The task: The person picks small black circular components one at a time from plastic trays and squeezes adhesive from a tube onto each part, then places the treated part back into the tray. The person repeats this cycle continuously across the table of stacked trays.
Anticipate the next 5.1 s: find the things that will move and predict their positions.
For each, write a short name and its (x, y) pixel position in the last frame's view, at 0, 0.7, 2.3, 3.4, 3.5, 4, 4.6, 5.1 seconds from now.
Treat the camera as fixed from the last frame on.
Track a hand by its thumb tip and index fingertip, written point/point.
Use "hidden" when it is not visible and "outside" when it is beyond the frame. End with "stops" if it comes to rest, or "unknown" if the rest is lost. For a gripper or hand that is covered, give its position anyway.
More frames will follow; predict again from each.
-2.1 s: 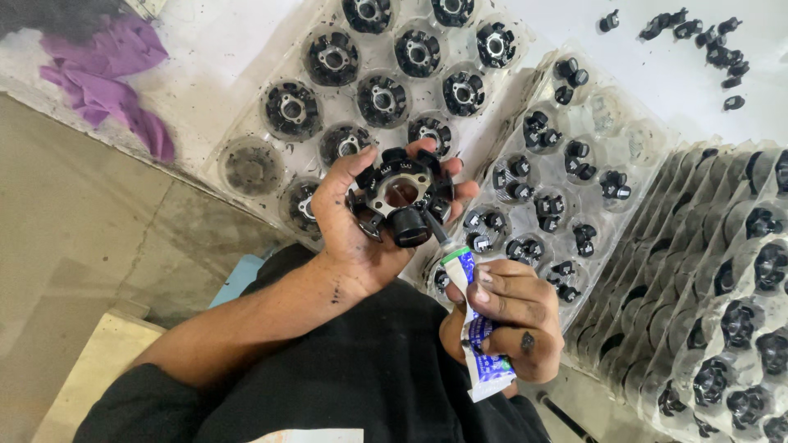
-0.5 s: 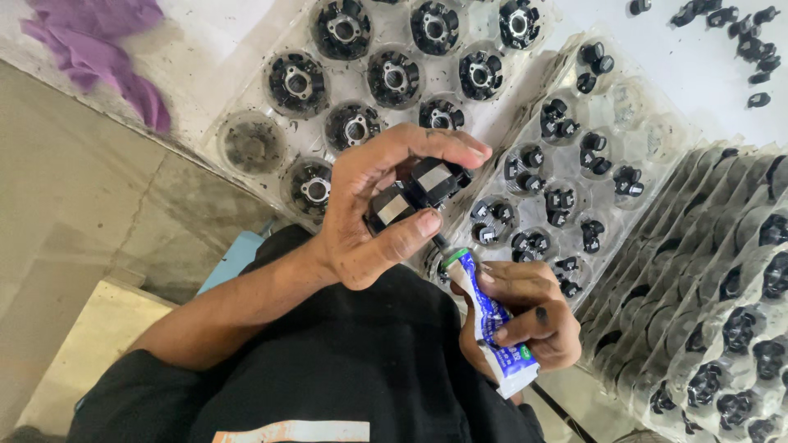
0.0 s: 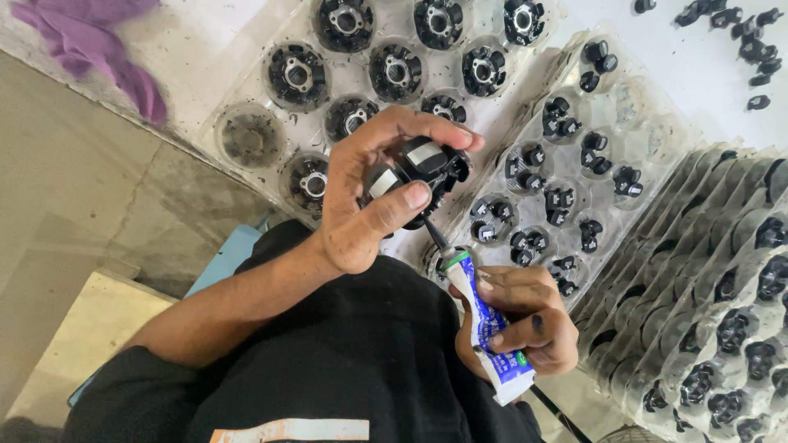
blue and white adhesive tube: (485, 325) (504, 288) (506, 248) (601, 317) (639, 369) outside outside outside
black circular stator: (412, 178) (230, 100) (247, 144) (247, 144) (247, 144) hidden hidden hidden
black circular stator: hidden hidden hidden (513, 167) (558, 220) (767, 442) outside outside
left hand: (420, 190)/(448, 151) (202, 64)/(212, 56) unknown
right hand: (456, 289)/(494, 326) (476, 255)/(518, 292) (485, 226)/(514, 251) (589, 306)/(609, 318) (621, 351)/(643, 371) outside outside outside

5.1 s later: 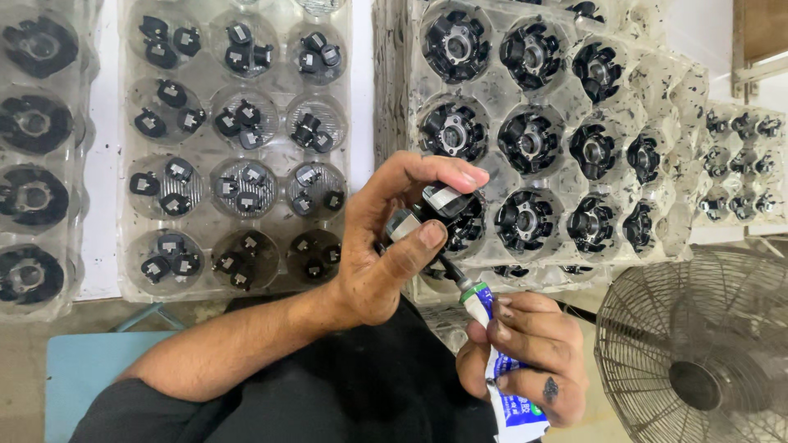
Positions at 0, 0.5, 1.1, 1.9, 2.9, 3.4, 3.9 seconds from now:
blue and white adhesive tube: (502, 357) (513, 359) (520, 347) (378, 434) (595, 432) (628, 378) (628, 357)
black circular stator: (431, 219) (433, 226) (390, 232) (300, 274) (546, 219) hidden hidden
left hand: (437, 227)/(456, 194) (404, 203)/(438, 178) (343, 207)/(397, 188) (257, 237)/(316, 229) (569, 171)/(573, 193) unknown
right hand: (470, 323)/(511, 365) (484, 337)/(526, 363) (492, 307)/(542, 340) (356, 440)/(395, 422) (585, 393)/(604, 434) (613, 345)/(638, 378) (610, 327)/(637, 352)

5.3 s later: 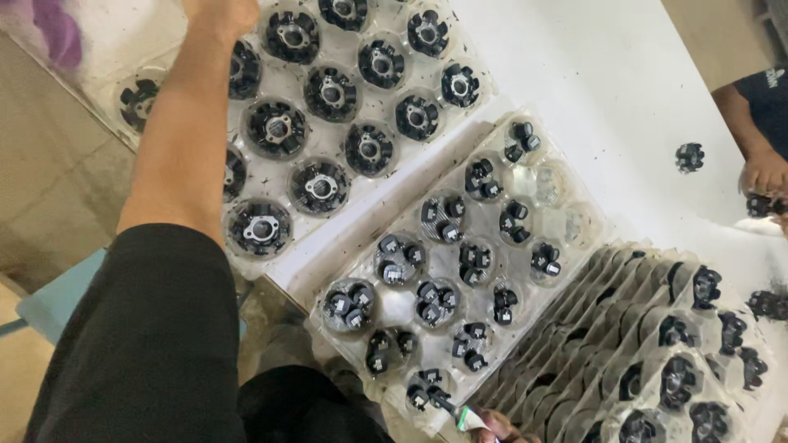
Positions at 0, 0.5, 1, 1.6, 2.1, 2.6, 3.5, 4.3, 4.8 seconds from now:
blue and white adhesive tube: (480, 426) (464, 400) (450, 380) (477, 428) outside outside outside outside outside
black circular stator: hidden hidden hidden (296, 197) outside outside outside outside outside

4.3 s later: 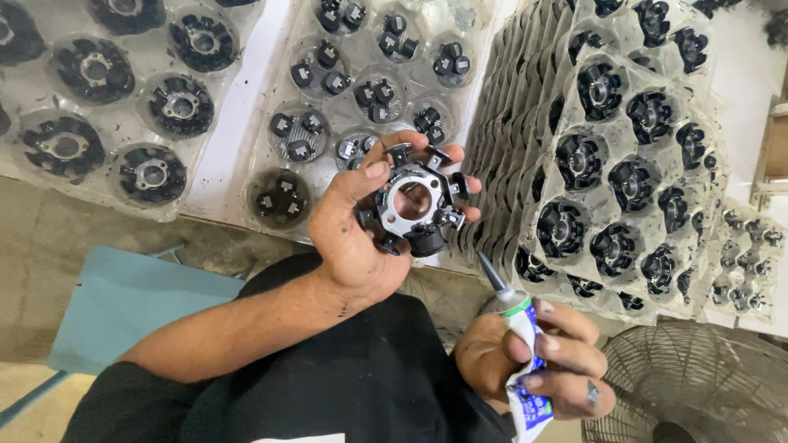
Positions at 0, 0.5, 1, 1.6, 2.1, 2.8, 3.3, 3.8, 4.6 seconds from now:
blue and white adhesive tube: (526, 363) (485, 336) (476, 340) (544, 345) (676, 420) (642, 417) (651, 412) (674, 409) (600, 248)
black circular stator: (412, 201) (414, 201) (413, 205) (462, 225) (635, 235) hidden hidden (703, 176) hidden
left hand: (374, 170)/(421, 144) (381, 170)/(426, 160) (382, 172)/(424, 167) (440, 188)/(480, 189) (653, 197)/(659, 215) unknown
right hand: (512, 342)/(548, 366) (466, 316)/(504, 335) (448, 328)/(488, 339) (509, 307)/(560, 345) (662, 391)/(682, 392) (636, 396)/(640, 398) (644, 394)/(650, 397) (667, 388)/(674, 395) (606, 248)/(601, 246)

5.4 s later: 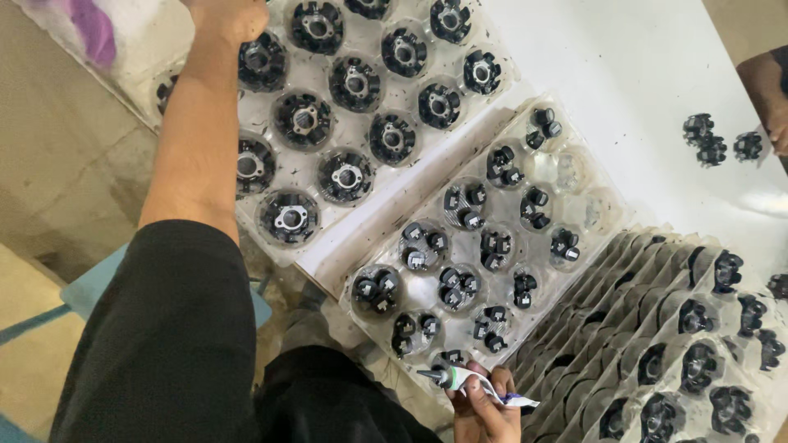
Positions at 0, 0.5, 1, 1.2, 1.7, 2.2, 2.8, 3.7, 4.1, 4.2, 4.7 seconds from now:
blue and white adhesive tube: (488, 388) (486, 384) (474, 370) (493, 379) outside outside outside outside outside outside outside
black circular stator: hidden outside outside (254, 43) (494, 279) outside outside outside outside outside outside
right hand: (477, 384)/(494, 390) (477, 379)/(495, 386) (460, 364)/(480, 373) (475, 371)/(498, 382) outside outside outside outside outside outside outside

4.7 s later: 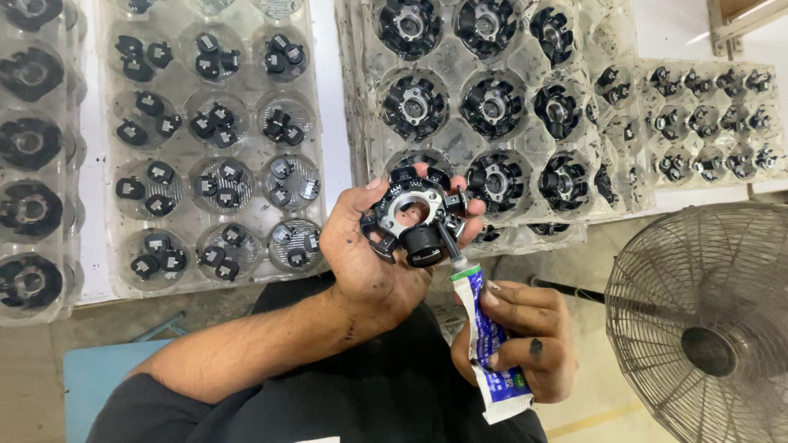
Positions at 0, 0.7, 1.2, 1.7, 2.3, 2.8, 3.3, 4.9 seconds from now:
blue and white adhesive tube: (490, 342) (545, 374) (605, 371) (596, 345) (709, 215) (611, 133) (608, 125) hidden
black circular stator: (414, 217) (435, 226) (619, 124) (577, 127) (586, 66) outside (328, 47) (329, 262)
clear plastic tray of stators: (495, 111) (495, 111) (495, 111) (495, 111) (495, 111) (483, 122) (484, 114) (452, 70)
left hand: (374, 182)/(424, 169) (402, 179)/(452, 183) (645, 88)/(636, 108) (600, 119)/(585, 129) (614, 33)/(598, 54) outside (372, 57)/(339, 43) (359, 251)/(307, 209)
right hand: (462, 304)/(499, 337) (507, 324)/(555, 365) (585, 343)/(610, 355) (580, 321)/(599, 330) (698, 202)/(691, 192) (590, 118)/(592, 134) (586, 134)/(586, 133) unknown

